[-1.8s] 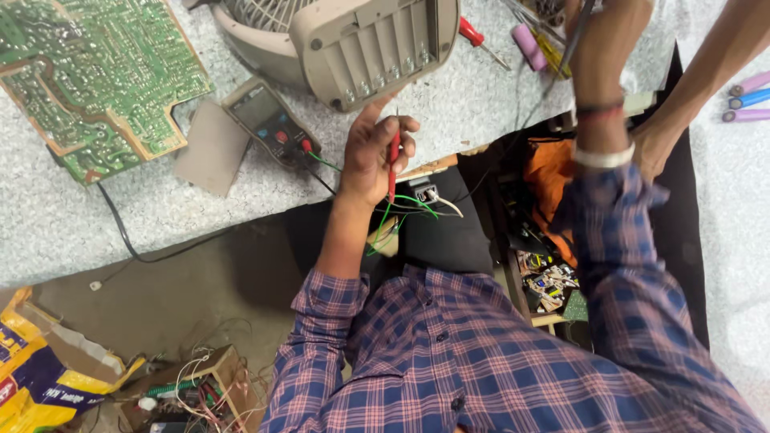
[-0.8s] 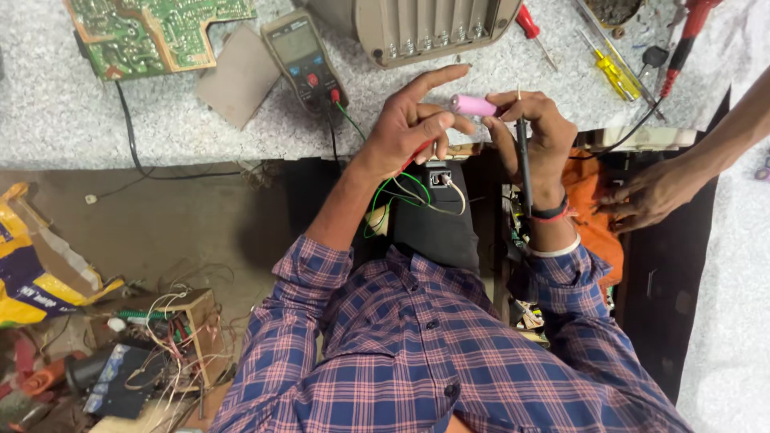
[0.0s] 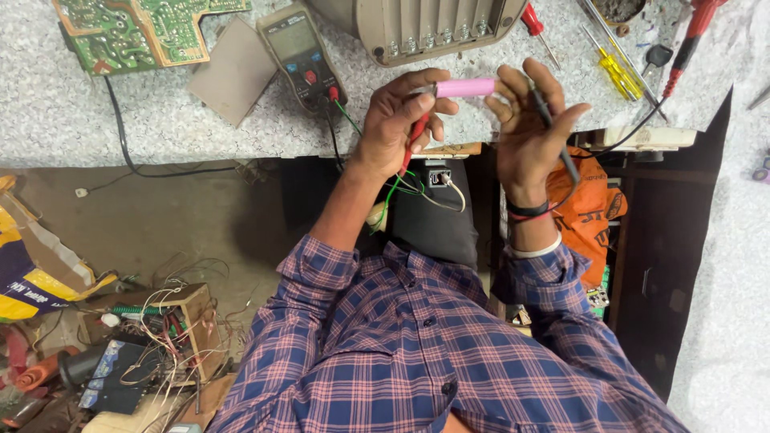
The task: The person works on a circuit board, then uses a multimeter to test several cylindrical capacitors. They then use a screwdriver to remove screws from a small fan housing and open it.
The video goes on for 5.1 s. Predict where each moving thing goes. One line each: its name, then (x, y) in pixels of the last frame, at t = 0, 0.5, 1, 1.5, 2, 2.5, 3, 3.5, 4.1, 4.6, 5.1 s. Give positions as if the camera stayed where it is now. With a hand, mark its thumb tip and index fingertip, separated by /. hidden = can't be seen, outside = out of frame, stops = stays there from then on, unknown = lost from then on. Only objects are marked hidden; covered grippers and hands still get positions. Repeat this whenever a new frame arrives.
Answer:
pink cylindrical battery cell: (464, 88) (473, 83) (480, 80) (479, 77) (480, 77) (461, 81) outside hidden hidden hidden hidden
red multimeter probe: (416, 130) (423, 129) (427, 126) (427, 126) (427, 124) (418, 123) (407, 122) (416, 148) (319, 127) (268, 106) (206, 80)
black multimeter probe: (552, 126) (553, 125) (555, 117) (556, 117) (557, 117) (537, 116) (602, 42) (461, 134) (366, 106) (198, 5) (226, 33)
left hand: (430, 100)/(445, 78) (432, 94)/(448, 71) (437, 90)/(456, 67) (439, 88)/(457, 66) (438, 88)/(456, 65) (425, 93)/(440, 71) (413, 82)/(429, 54) (439, 144)/(435, 96) (348, 122)/(353, 104) (205, 37)/(158, 3) (224, 73)/(199, 55)
right hand: (564, 104)/(525, 76) (530, 91)/(524, 89) (534, 85)/(529, 84) (535, 83)/(529, 83) (535, 83)/(529, 83) (521, 85)/(514, 65) outside (480, 104)/(477, 79) (474, 90)/(481, 61) outside (570, 25)/(569, 15)

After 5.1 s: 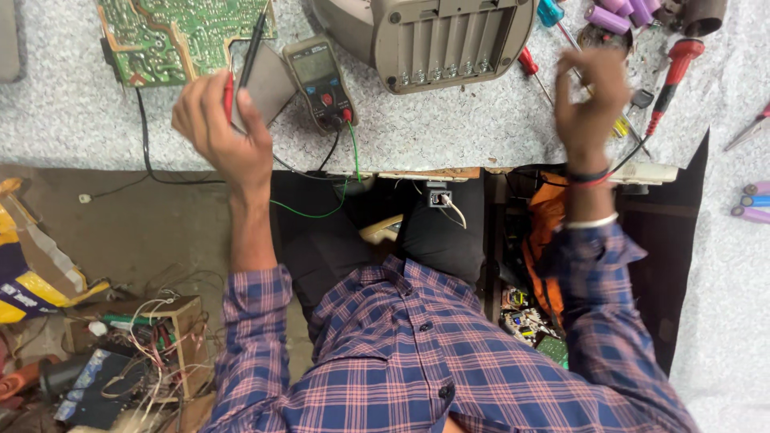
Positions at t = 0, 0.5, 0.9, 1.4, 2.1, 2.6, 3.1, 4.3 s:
red multimeter probe: (229, 96) (232, 116) stops
smartphone in brown case: hidden hidden hidden (304, 340) (315, 219) (428, 157) (420, 155) (399, 198)
left hand: (244, 91)/(223, 73) (310, 328)/(314, 324) (333, 313)/(338, 305) (315, 353)/(305, 328) (301, 251)/(343, 205) (373, 168)/(468, 160) (365, 167)/(455, 148) (353, 225)/(425, 177)
right hand: (562, 67)/(561, 58) (515, 86)/(512, 82) (515, 76)/(512, 73) (514, 78)/(512, 74) (452, 177)/(456, 151) (415, 213)/(469, 124) (420, 211)/(476, 108) (566, 86)/(537, 54)

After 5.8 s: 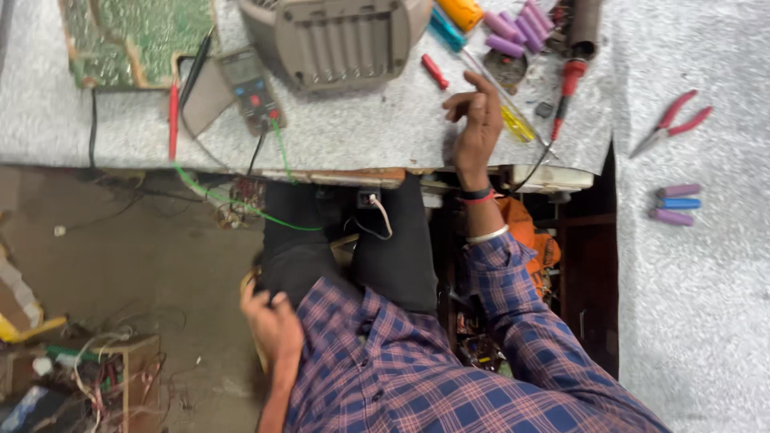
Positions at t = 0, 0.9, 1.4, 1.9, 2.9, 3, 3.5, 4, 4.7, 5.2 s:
small beige table fan: (333, 34) (333, 34) (333, 34) (350, 50) (325, 26) (324, 24) (324, 24) (324, 24) (326, 36) (326, 40)
left hand: (277, 305)/(255, 296) (288, 369)/(294, 333) (308, 355)/(321, 334) (289, 291)/(285, 266) (374, 90)/(350, 54) (374, 89)/(349, 52) (375, 89)/(348, 52) (355, 122)/(337, 57) (342, 113)/(323, 61) (344, 112)/(322, 62)
right hand: (480, 96)/(467, 76) (478, 79)/(464, 77) (453, 76)/(450, 70) (411, 10)/(425, 3) (414, 85)/(418, 77) (411, 85)/(416, 77) (409, 84)/(415, 78) (411, 85)/(417, 67) (406, 93)/(409, 73) (408, 87)/(411, 75)

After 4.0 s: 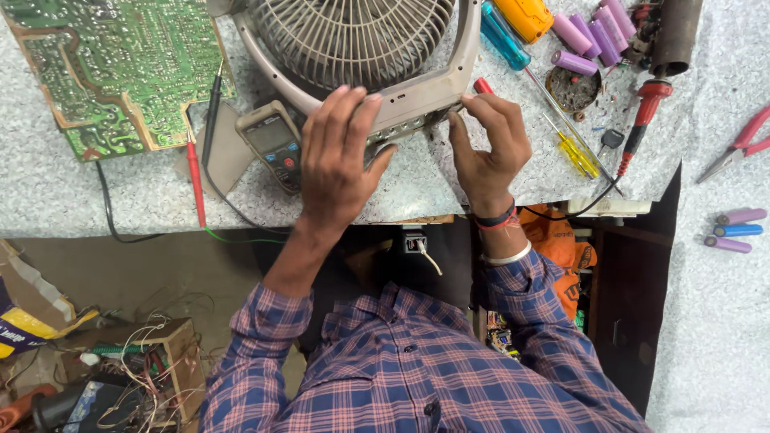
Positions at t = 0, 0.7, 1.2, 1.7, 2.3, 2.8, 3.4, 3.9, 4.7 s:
small beige table fan: (359, 51) (361, 61) (360, 67) (361, 64) (363, 64) (359, 58) (375, 40) (375, 54) (364, 67)
left hand: (393, 152)/(377, 95) (377, 142)/(360, 99) (379, 141)/(359, 99) (381, 140)/(361, 98) (371, 133)/(362, 98) (367, 133)/(363, 100) (377, 133)/(376, 103) (376, 131)/(372, 100) (365, 123)/(358, 96)
right hand: (458, 110)/(470, 97) (451, 118)/(460, 103) (454, 113)/(462, 106) (454, 111)/(463, 105) (458, 106)/(465, 104) (460, 111)/(468, 101) (475, 111)/(479, 108) (473, 97)/(481, 97) (487, 100)/(492, 102)

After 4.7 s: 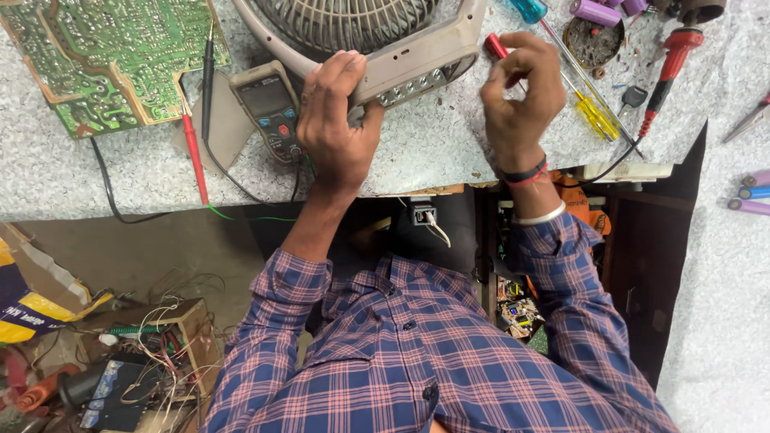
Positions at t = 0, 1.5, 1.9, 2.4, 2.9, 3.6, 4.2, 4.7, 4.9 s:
small beige table fan: (365, 30) (408, 41) (415, 39) stops
red-handled screwdriver: (497, 48) hidden hidden (625, 71) (644, 67) (636, 54) (611, 62) (598, 41) (618, 56)
left hand: (369, 90)/(360, 59) (369, 89)/(350, 38) (385, 75)/(365, 29) (391, 79)/(368, 30) (403, 84)/(381, 42) (411, 87)/(387, 40) (416, 93)/(395, 48) (422, 92)/(402, 47) (439, 91)/(420, 54)
right hand: (498, 61)/(503, 62) (529, 66)/(541, 52) (468, 105)/(478, 76) (598, 55)/(622, 50) (616, 57)/(641, 43) (605, 51)/(624, 42) (579, 57)/(597, 48) (579, 69)/(594, 42) (584, 51)/(617, 35)

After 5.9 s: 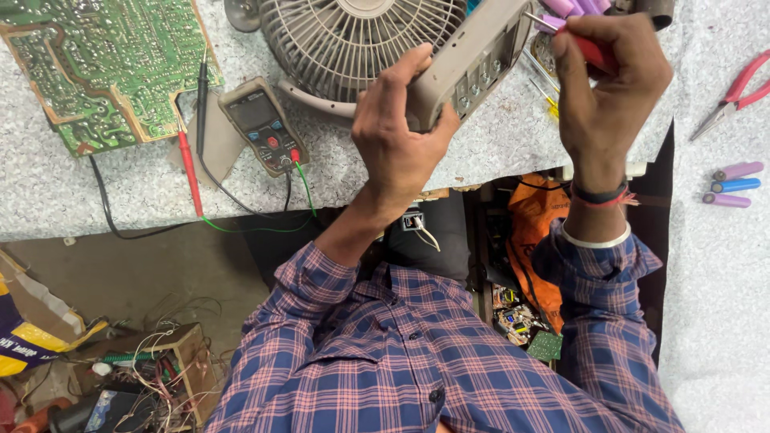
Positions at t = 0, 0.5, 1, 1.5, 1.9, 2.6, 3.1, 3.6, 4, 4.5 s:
small beige table fan: (387, 46) (385, 46) (390, 46) (390, 47) (387, 51) (380, 48) (379, 50) (373, 46) (375, 46) outside
red-handled screwdriver: (582, 46) (582, 49) (583, 51) (585, 54) (576, 54) (584, 39) (592, 42) (622, 59) (571, 83) (546, 116)
left hand: (447, 99)/(423, 51) (457, 105)/(436, 56) (462, 105)/(445, 61) (463, 105)/(447, 67) (461, 106)/(444, 68) (465, 99)/(442, 56) (464, 97)/(439, 57) (439, 88)/(410, 48) (436, 77)/(407, 37) (432, 74)/(402, 33)
right hand: (563, 28)/(575, 29) (562, 49)/(577, 43) (566, 37)/(577, 45) (585, 47)/(581, 48) (573, 34)/(575, 40) (569, 38)/(576, 36) (574, 31)/(571, 26) (605, 48)/(613, 58) (557, 72)/(553, 77) (511, 104)/(503, 94)

